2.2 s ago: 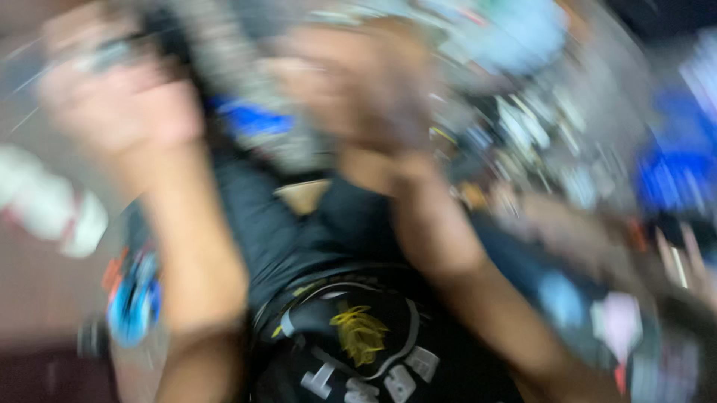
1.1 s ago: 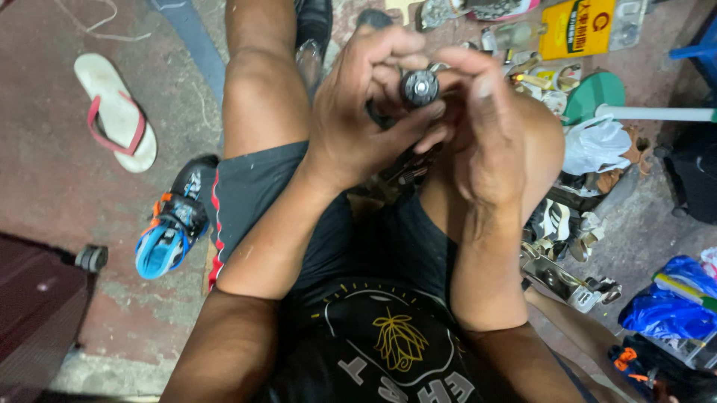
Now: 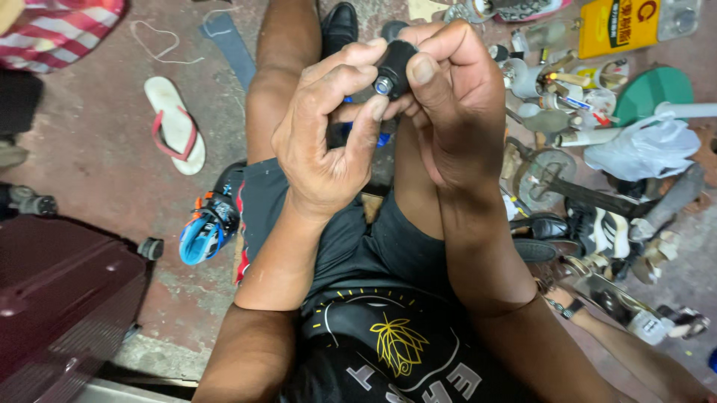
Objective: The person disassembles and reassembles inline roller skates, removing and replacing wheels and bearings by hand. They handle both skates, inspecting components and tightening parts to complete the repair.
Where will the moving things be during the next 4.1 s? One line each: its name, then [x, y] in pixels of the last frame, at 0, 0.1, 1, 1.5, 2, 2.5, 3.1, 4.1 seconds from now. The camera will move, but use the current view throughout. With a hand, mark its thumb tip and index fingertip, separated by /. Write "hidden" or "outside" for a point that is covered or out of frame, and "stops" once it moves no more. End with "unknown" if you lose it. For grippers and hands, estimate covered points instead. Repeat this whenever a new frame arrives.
black rubber toe stop: [397, 67] [388, 63] outside [388, 15] [391, 19] [378, 25] [371, 21] [387, 27]
silver metal bolt: [382, 86] [375, 84] [363, 11] [361, 28] [354, 30] [345, 37] [347, 37] hidden
left hand: [381, 96]/[359, 68] [372, 91]/[355, 67] [362, 17]/[351, 17] [337, 13]/[366, 45] [329, 33]/[341, 50] [325, 33]/[342, 49] [341, 36]/[333, 29] [357, 52]/[367, 54]
right hand: [422, 62]/[418, 72] [411, 57]/[409, 64] [402, 26]/[405, 8] [397, 33]/[407, 19] [400, 36]/[409, 27] [386, 44]/[396, 27] [380, 37]/[390, 24] [401, 39]/[413, 26]

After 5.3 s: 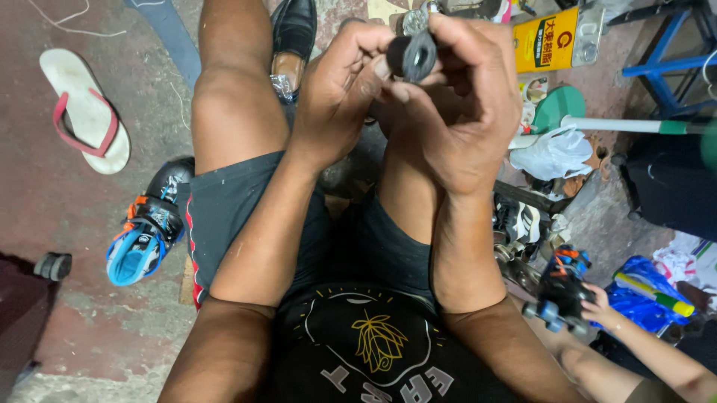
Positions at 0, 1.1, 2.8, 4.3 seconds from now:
left hand: [387, 62]/[398, 49] [394, 66]/[385, 43] [331, 83]/[338, 79] [338, 63]/[331, 45]
right hand: [399, 82]/[438, 30] [418, 62]/[433, 46] [383, 102]/[380, 97] [414, 76]/[393, 95]

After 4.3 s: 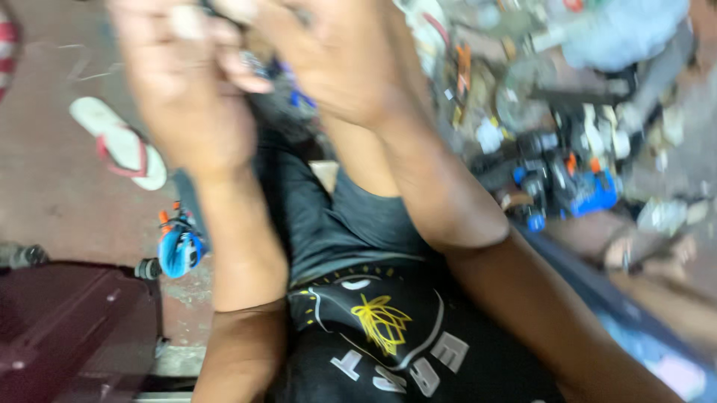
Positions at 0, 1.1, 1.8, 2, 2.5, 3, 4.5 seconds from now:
black rubber toe stop: hidden outside outside outside outside outside [117, 30]
left hand: [186, 17]/outside outside [133, 7]/outside [144, 7]/outside [164, 38]/outside [158, 27]/[40, 8] [151, 71]/[46, 12]
right hand: outside/[238, 30] outside [188, 5]/outside [184, 5]/outside [162, 26]/outside outside [164, 19]/[150, 15]

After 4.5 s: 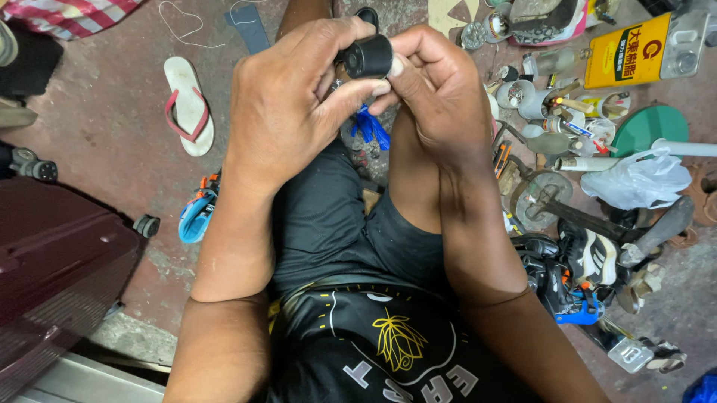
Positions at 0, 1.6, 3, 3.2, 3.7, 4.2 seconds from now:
black and blue roller skate with gray toe stop: [557, 285] [557, 285] [559, 323] [567, 304] [553, 227] [567, 225]
left hand: [380, 91]/[358, 36] [291, 103]/[296, 106] unknown
right hand: [391, 61]/[377, 53] [527, 197]/[532, 196] [594, 353]/[603, 343] [603, 339]/[614, 330] [577, 275]/[598, 262] [596, 260]/[622, 251]

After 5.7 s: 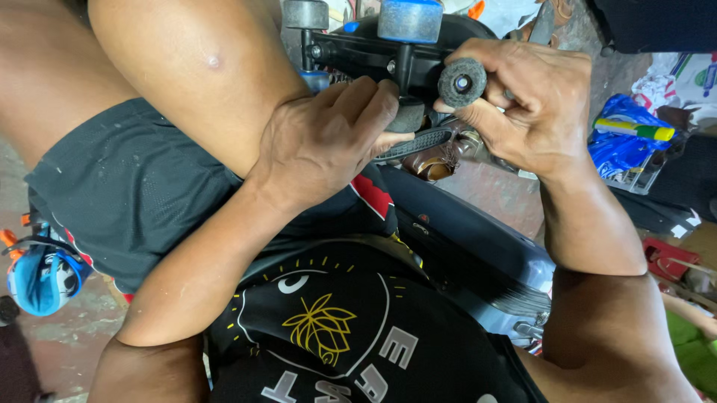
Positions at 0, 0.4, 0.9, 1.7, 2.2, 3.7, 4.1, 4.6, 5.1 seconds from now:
silver metal bolt: hidden hidden hidden hidden hidden outside [46, 52] outside outside
black and blue roller skate: [45, 272] [45, 272] [45, 272] [45, 272] outside hidden hidden outside hidden
black and blue roller skate with gray toe stop: [387, 54] [380, 62] [401, 80] hidden hidden hidden hidden hidden hidden
left hand: [392, 136]/[388, 87] [391, 145]/[383, 95] [336, 126]/[333, 52] outside [59, 178]/[13, 165] outside outside [2, 196]/outside outside
right hand: [437, 96]/[453, 68] [423, 105]/[451, 65] [427, 97]/[453, 71] [391, 104]/[393, 77] [368, 115]/[373, 98] outside [43, 66]/outside outside outside

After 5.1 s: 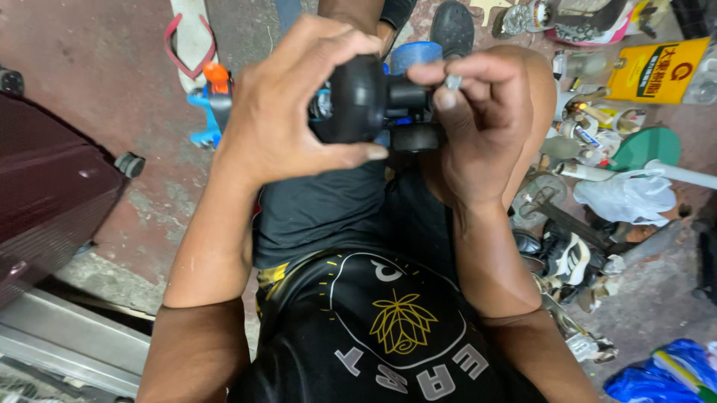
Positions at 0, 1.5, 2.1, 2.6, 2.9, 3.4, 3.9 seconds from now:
silver metal bolt: [453, 83] [297, 33] [243, 71] [255, 73] [285, 53] [303, 63] [295, 71]
black and blue roller skate: [353, 103] [292, 87] [258, 103] [267, 108] [272, 100] [283, 98] [278, 102]
left hand: [378, 149]/[359, 48] [227, 86]/outside [174, 88]/[231, 29] [199, 102]/[248, 40] [235, 129]/[252, 26] [259, 119]/[267, 24] [260, 127]/[264, 33]
right hand: [442, 90]/[460, 73] [301, 8]/[304, 8] [241, 54]/[236, 51] [269, 83]/[260, 64] [301, 69]/[285, 42] [314, 71]/[303, 52] [308, 81]/[294, 62]

